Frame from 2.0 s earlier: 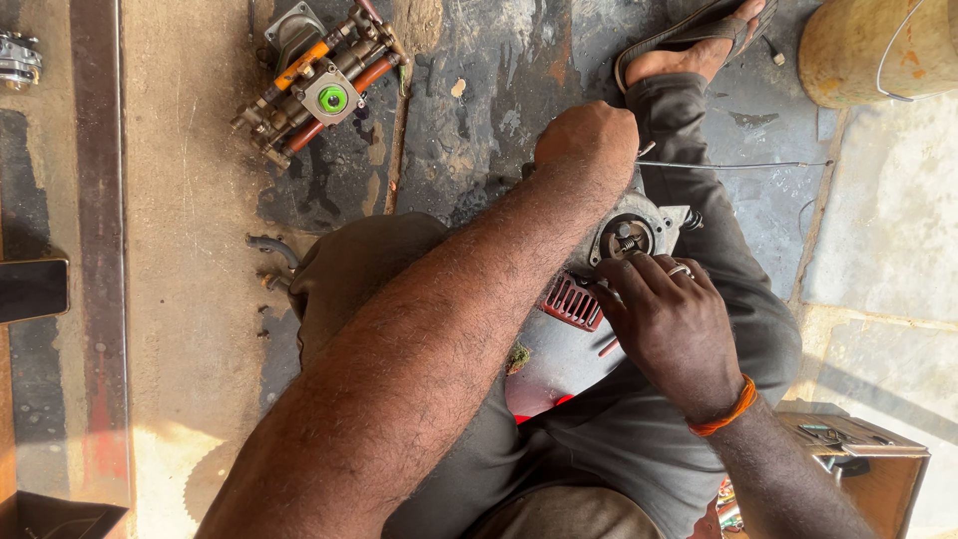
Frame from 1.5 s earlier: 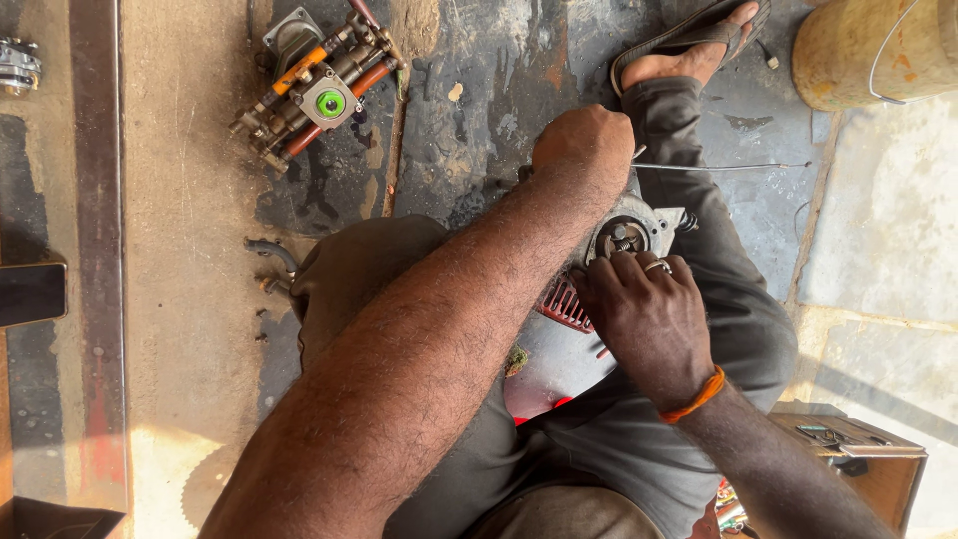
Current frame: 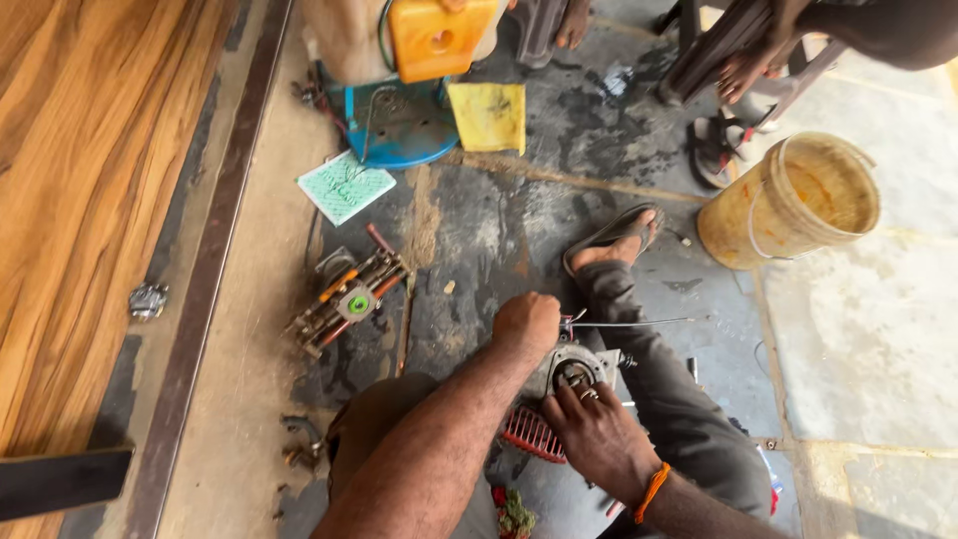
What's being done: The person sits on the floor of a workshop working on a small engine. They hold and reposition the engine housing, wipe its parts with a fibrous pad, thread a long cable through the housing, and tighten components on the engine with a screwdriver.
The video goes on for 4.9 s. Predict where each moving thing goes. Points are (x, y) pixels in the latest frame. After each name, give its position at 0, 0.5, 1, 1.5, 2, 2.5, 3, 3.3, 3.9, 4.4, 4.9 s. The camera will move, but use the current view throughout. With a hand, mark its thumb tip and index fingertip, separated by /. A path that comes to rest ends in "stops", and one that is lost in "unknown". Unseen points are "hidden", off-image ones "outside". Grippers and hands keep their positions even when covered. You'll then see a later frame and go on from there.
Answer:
left hand: (546, 321)/(543, 324) (626, 261)/(561, 178) (568, 335)/(528, 300) (573, 340)/(532, 297) (580, 343)/(536, 299) (579, 340)/(537, 304) (580, 341)/(537, 301) (581, 340)/(537, 303) (575, 347)/(535, 307) (573, 348)/(536, 308) (593, 339)/(569, 291)
right hand: (571, 427)/(559, 399) (561, 420)/(553, 395) (547, 411)/(556, 397) (553, 426)/(554, 404) (570, 408)/(584, 394) (554, 419)/(565, 405) (555, 423)/(563, 401) (550, 419)/(569, 410) (552, 425)/(560, 400) (557, 425)/(557, 404) (634, 400)/(637, 385)

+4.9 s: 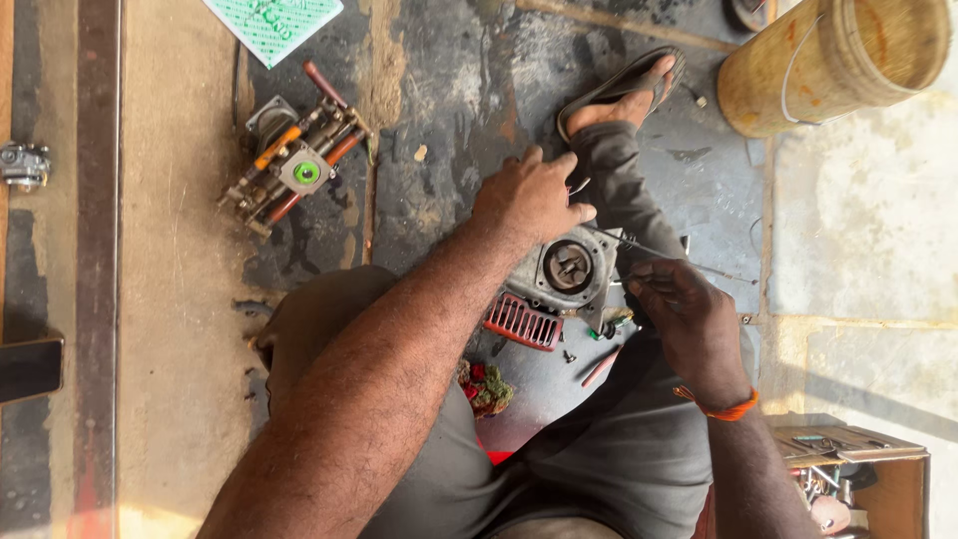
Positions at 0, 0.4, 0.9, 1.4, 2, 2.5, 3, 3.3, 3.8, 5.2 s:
small engine with red grille and attached cable: (548, 275) (550, 272) (548, 272) (545, 271) (544, 271) (547, 271) (544, 272) (543, 270) (543, 269) (519, 257)
left hand: (589, 218)/(564, 159) (585, 224)/(568, 201) (582, 211)/(564, 196) (580, 216)/(563, 196) (564, 211)/(562, 201) (567, 209)/(554, 200) (567, 211)/(556, 195) (568, 207)/(555, 195) (568, 202)/(551, 196) (586, 235)/(568, 224)
right hand: (630, 288)/(635, 271) (626, 252)/(634, 239) (618, 255)/(626, 243) (613, 256)/(607, 237) (604, 247)/(618, 240) (610, 253)/(614, 237) (599, 247)/(617, 249) (602, 250)/(618, 252) (597, 244)/(621, 249) (594, 264)/(582, 280)

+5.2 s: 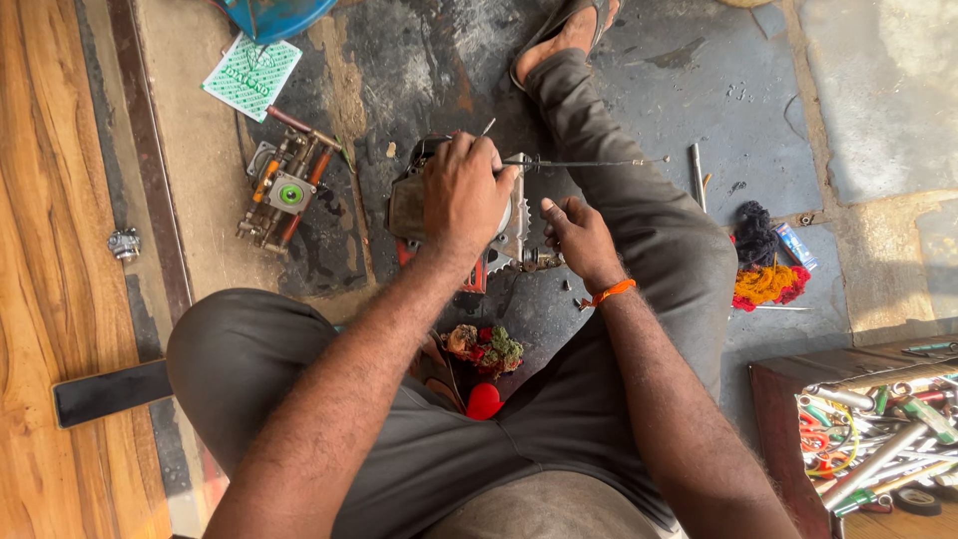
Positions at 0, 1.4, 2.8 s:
left hand: (516, 175)/(493, 169) (519, 170)/(503, 157) (527, 179)/(506, 151)
right hand: (542, 202)/(543, 221) (537, 209)/(539, 225) (529, 269)/(546, 284)

